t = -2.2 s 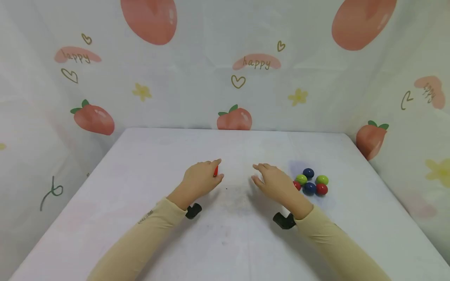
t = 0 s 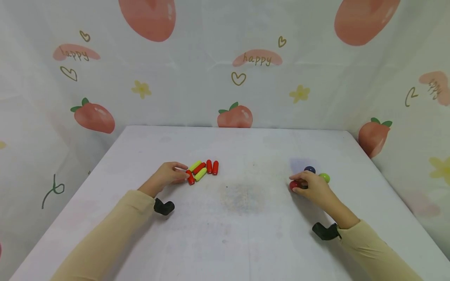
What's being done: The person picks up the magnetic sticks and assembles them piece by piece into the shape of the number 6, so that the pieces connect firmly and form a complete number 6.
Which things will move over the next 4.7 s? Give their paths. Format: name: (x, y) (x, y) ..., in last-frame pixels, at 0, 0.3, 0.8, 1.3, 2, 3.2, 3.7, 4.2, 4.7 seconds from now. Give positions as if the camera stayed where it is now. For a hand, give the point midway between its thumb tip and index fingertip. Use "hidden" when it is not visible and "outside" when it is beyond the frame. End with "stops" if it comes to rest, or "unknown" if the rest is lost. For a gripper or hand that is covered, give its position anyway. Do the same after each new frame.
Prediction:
red magnetic stick: (190, 177) (191, 178) (190, 179) (189, 181) (188, 181) (211, 168) (230, 176) (236, 182) (238, 182)
left hand: (186, 173) (186, 174) (185, 177) (183, 179) (183, 179) (205, 169) (223, 177) (231, 182) (233, 183)

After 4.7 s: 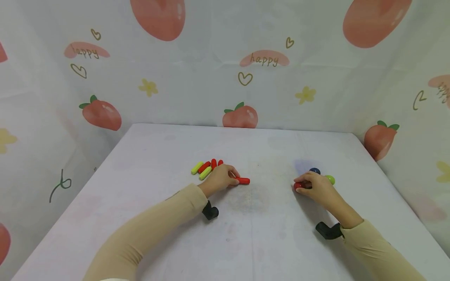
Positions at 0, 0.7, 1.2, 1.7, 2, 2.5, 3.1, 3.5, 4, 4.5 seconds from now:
red magnetic ball: (299, 187) (299, 187) (298, 187) (294, 187) (286, 181) (270, 177) (257, 180) stops
right hand: (296, 188) (296, 188) (295, 189) (290, 189) (282, 181) (266, 176) (253, 178) stops

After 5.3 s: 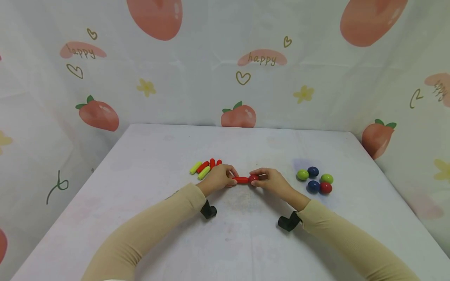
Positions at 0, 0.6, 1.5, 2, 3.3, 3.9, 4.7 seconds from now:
right hand: (249, 180) (249, 180) (276, 168) (298, 169) (325, 185) (325, 191) (324, 183)

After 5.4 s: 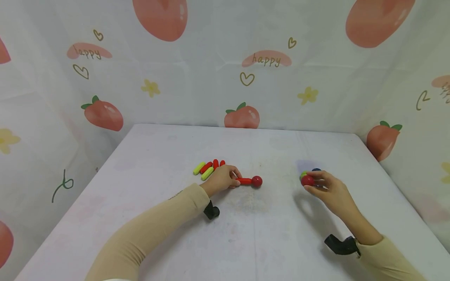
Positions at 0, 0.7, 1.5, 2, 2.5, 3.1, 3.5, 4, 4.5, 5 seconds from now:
red magnetic ball: (307, 181) (280, 185) (254, 195) (248, 197) stops
right hand: (305, 182) (277, 186) (249, 196) (244, 199) (243, 200) (242, 201) (242, 201) (243, 201) (243, 200) (252, 180)

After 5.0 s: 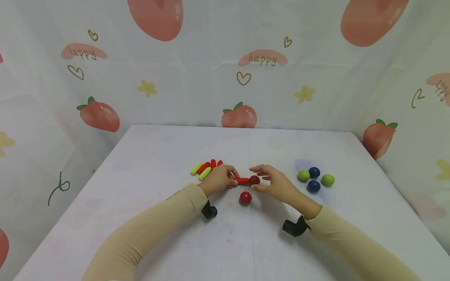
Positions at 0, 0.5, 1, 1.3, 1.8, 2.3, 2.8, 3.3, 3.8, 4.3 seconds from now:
red magnetic ball: (245, 198) (245, 198) (245, 198) (245, 198) (245, 198) (245, 198) (245, 198) (245, 198) (244, 195) (233, 175)
left hand: (236, 183) (237, 182) (237, 183) (237, 183) (235, 182) (241, 179) (247, 195) (248, 199) (246, 195) (234, 175)

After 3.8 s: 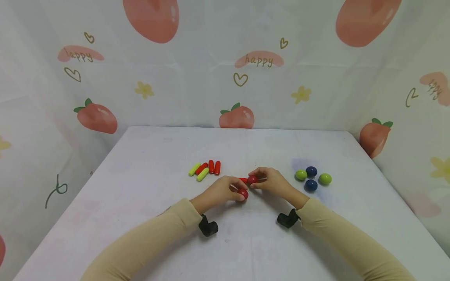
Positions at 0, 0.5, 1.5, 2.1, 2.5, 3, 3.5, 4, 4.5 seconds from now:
red magnetic ball: (242, 195) (231, 176) (225, 179) stops
left hand: (244, 195) (232, 175) (225, 179) (226, 180) (227, 180) (226, 180) (226, 180) (215, 161) (194, 154)

